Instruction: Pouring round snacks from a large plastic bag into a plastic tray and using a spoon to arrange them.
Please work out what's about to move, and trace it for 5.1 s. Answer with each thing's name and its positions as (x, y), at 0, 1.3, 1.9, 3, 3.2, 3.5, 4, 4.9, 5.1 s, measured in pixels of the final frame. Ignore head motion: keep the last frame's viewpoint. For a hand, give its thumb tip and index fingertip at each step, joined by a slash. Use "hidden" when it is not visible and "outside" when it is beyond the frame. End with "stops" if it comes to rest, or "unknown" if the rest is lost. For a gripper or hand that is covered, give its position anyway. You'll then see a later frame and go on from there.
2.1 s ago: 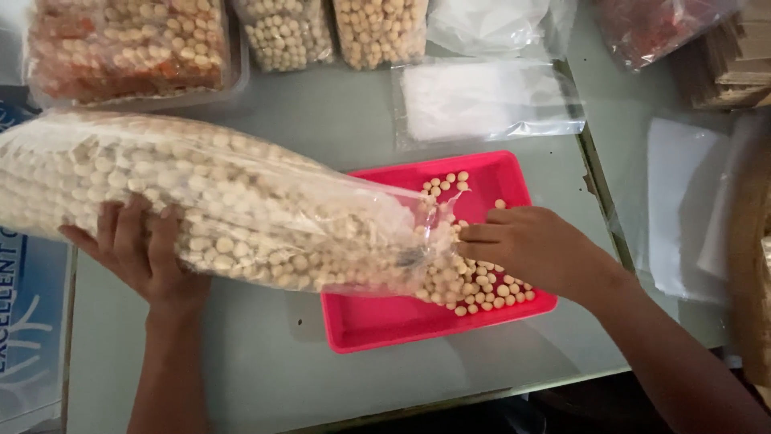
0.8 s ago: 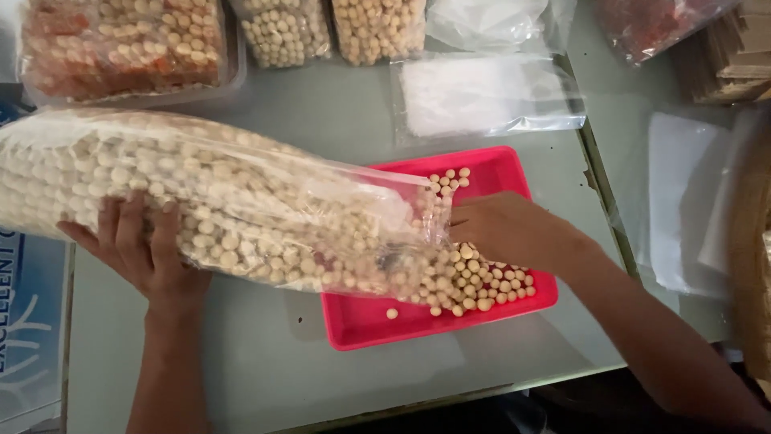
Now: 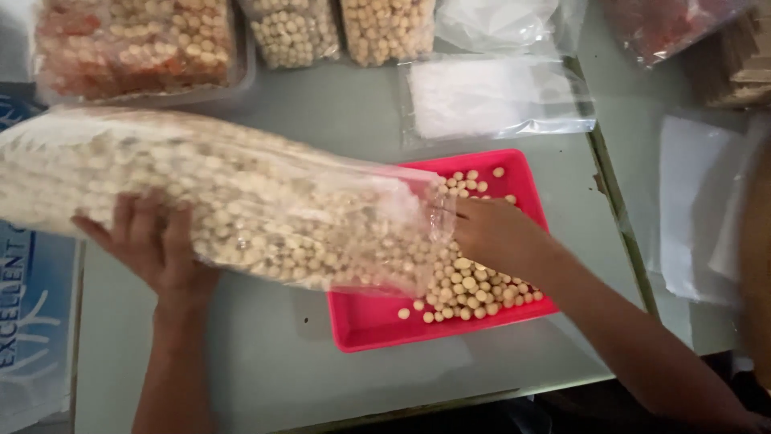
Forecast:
large clear plastic bag of round snacks: (217, 198) (208, 195) (207, 194) (199, 192) (195, 193) (195, 194) (193, 197) (180, 205) (186, 207)
metal spoon: hidden (447, 243) hidden hidden hidden (445, 258) (501, 186) (367, 175) (383, 170)
left hand: (219, 216)/(191, 210) (223, 209)/(172, 203) (198, 208)/(162, 202) (192, 194)/(152, 205) (196, 204)/(152, 207) (199, 202)/(151, 209) (195, 200)/(152, 213) (198, 213)/(147, 210) (186, 208)/(176, 200)
right hand: (477, 230)/(458, 231) (516, 222)/(462, 239) (502, 222)/(445, 225) (467, 229)/(430, 235) (468, 228)/(427, 244) (509, 235)/(452, 254) (542, 182)/(521, 182) (368, 240)/(414, 212) (382, 233)/(431, 211)

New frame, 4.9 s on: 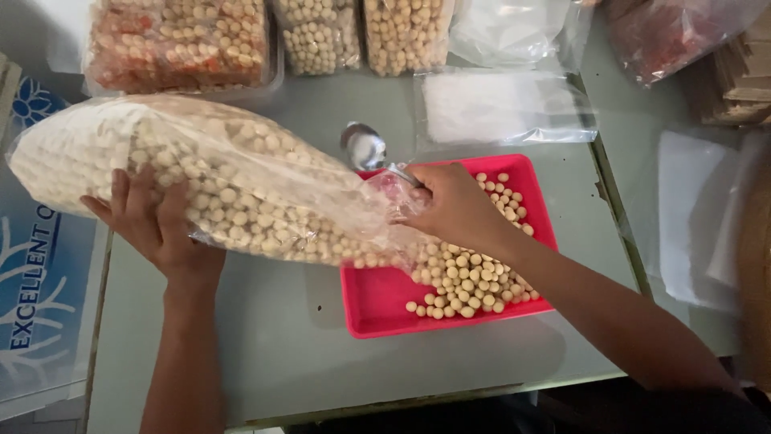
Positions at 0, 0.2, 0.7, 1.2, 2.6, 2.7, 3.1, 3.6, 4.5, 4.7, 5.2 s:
large clear plastic bag of round snacks: (219, 183) (224, 186) (243, 187) (230, 186) (216, 182) (212, 181) (211, 178) (217, 171) (226, 168) (222, 172) (233, 174)
metal spoon: (388, 165) (403, 161) (406, 169) (404, 165) hidden hidden hidden (454, 222) (481, 217) (462, 203) (414, 168)
left hand: (231, 194)/(187, 188) (219, 190)/(213, 181) (268, 248)/(234, 195) (359, 258)/(360, 157) (335, 235)/(338, 200) (340, 235)/(336, 212) (325, 210)/(313, 214) (349, 205)/(340, 209) (323, 192)/(343, 181) (326, 201)/(340, 198) (323, 196)/(333, 195)
right hand: (385, 227)/(430, 200) (399, 221)/(445, 199) (402, 217)/(442, 203) (398, 216)/(452, 201) (474, 243)/(441, 232) (459, 231)/(431, 220) (461, 234)/(438, 228) (489, 240)/(436, 219) (556, 225)/(493, 210) (533, 199)/(518, 197) (424, 222)/(449, 210)

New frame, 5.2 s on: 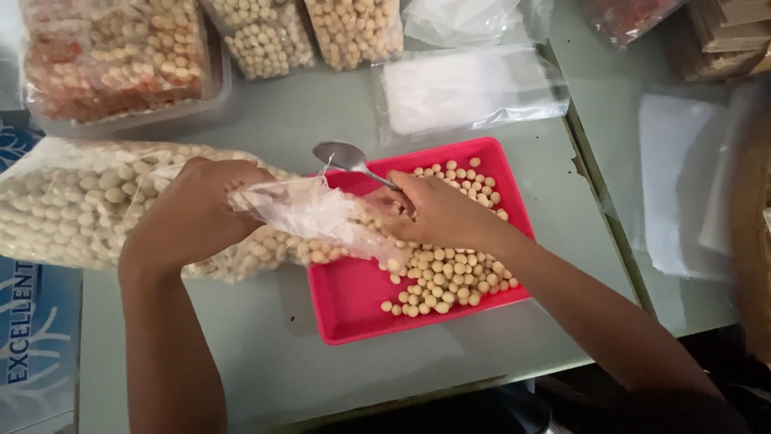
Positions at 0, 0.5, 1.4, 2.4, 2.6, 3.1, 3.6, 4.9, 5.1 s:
large clear plastic bag of round snacks: (163, 203) (140, 210) (157, 207) (191, 202) (194, 200) (199, 208) (185, 202) (173, 180) (200, 170)
metal spoon: (365, 170) (353, 138) (406, 148) (386, 193) (364, 159) (358, 130) (448, 233) (457, 220) (490, 212)
left hand: (267, 212)/(278, 210) (232, 201)/(268, 192) (229, 202)/(259, 184) (259, 221)/(285, 191) (277, 233)/(303, 180) (245, 264)/(287, 264) (278, 259)/(302, 220) (316, 223)/(330, 210) (308, 250)/(324, 198)
right hand: (382, 225)/(407, 210) (373, 197)/(398, 187) (413, 195)/(446, 187) (411, 230)/(439, 228) (385, 214)/(401, 193) (381, 198)/(408, 195) (488, 244)/(467, 231) (484, 217)/(478, 218) (514, 216)/(508, 218)

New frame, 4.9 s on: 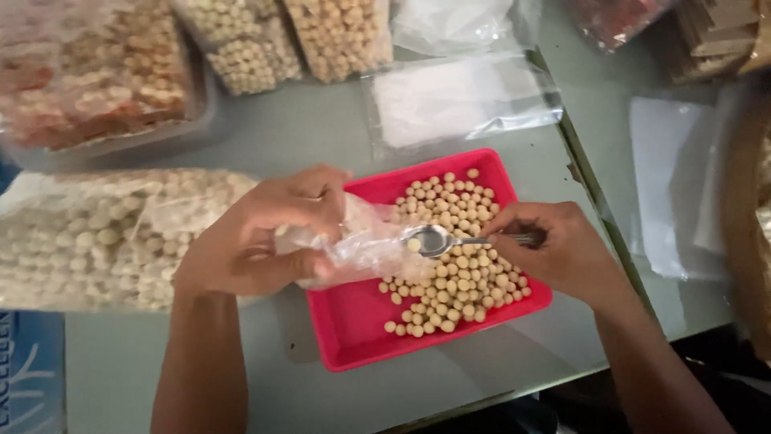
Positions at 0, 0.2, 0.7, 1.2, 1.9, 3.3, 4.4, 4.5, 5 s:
large clear plastic bag of round snacks: (169, 239) (199, 228) (156, 235) (70, 251) (101, 246) (133, 239) (113, 236) (114, 232) (147, 222)
metal spoon: (464, 241) (497, 231) hidden hidden hidden hidden hidden hidden (455, 232)
left hand: (327, 272)/(341, 253) (319, 300)/(336, 247) (342, 261)/(343, 254) (320, 248)/(321, 243) (344, 249)/(340, 247) (371, 256)/(363, 253) (336, 252)/(334, 261) (332, 251)/(331, 256) (339, 253)/(330, 245)
right hand: (491, 238)/(485, 239) (522, 235)/(516, 237) (454, 250)/(426, 240) (390, 231)/(397, 235) (369, 224)/(377, 225) (464, 230)/(429, 238) (397, 233)/(396, 241) (408, 237)/(394, 236) (523, 223)/(470, 223)

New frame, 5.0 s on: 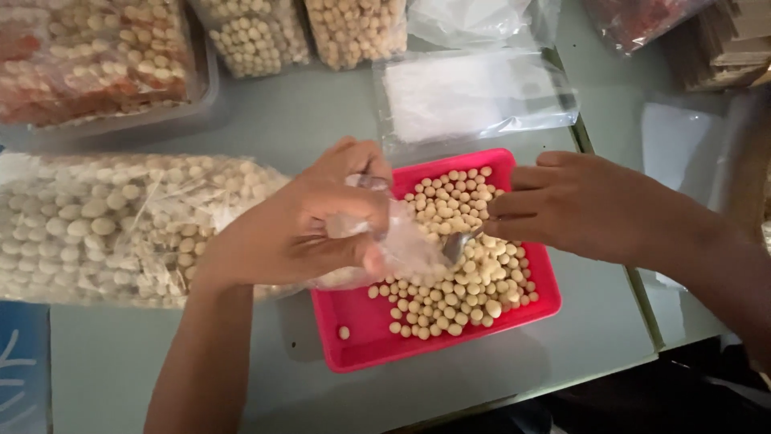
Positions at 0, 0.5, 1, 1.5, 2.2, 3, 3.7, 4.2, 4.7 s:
large clear plastic bag of round snacks: (169, 227) (179, 232) (163, 224) (178, 220) (137, 222) (154, 243) outside (69, 115) hidden
metal spoon: (472, 235) (458, 227) (439, 218) (435, 217) (427, 217) (555, 69) hidden hidden hidden
left hand: (381, 267)/(361, 254) (407, 277)/(381, 257) (340, 270)/(328, 264) (316, 277)/(322, 258) (332, 284)/(335, 267) (231, 213)/(257, 198) unknown
right hand: (543, 230)/(489, 228) (505, 240)/(439, 230) (531, 222)/(481, 219) (424, 232)/(390, 223) (504, 223)/(468, 211) (497, 168)/(507, 175) (165, 54)/outside unknown

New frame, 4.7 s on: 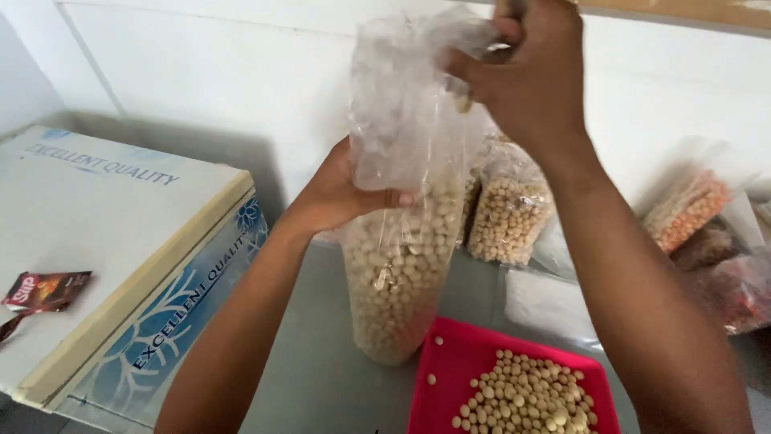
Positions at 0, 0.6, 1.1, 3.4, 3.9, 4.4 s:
large clear plastic bag of round snacks: (404, 211) (398, 223) (393, 230) hidden hidden (434, 205)
metal spoon: (504, 30) (598, 320) (618, 383) (608, 396) stops
left hand: (413, 196)/(402, 129) (375, 164)/(333, 144) (343, 196)/(340, 208) (452, 138)/(423, 44) (442, 141)/(405, 77) (427, 242)/(363, 157)
right hand: (434, 45)/(514, 44) (607, 272)/(646, 309) (665, 413)/(631, 388) unknown

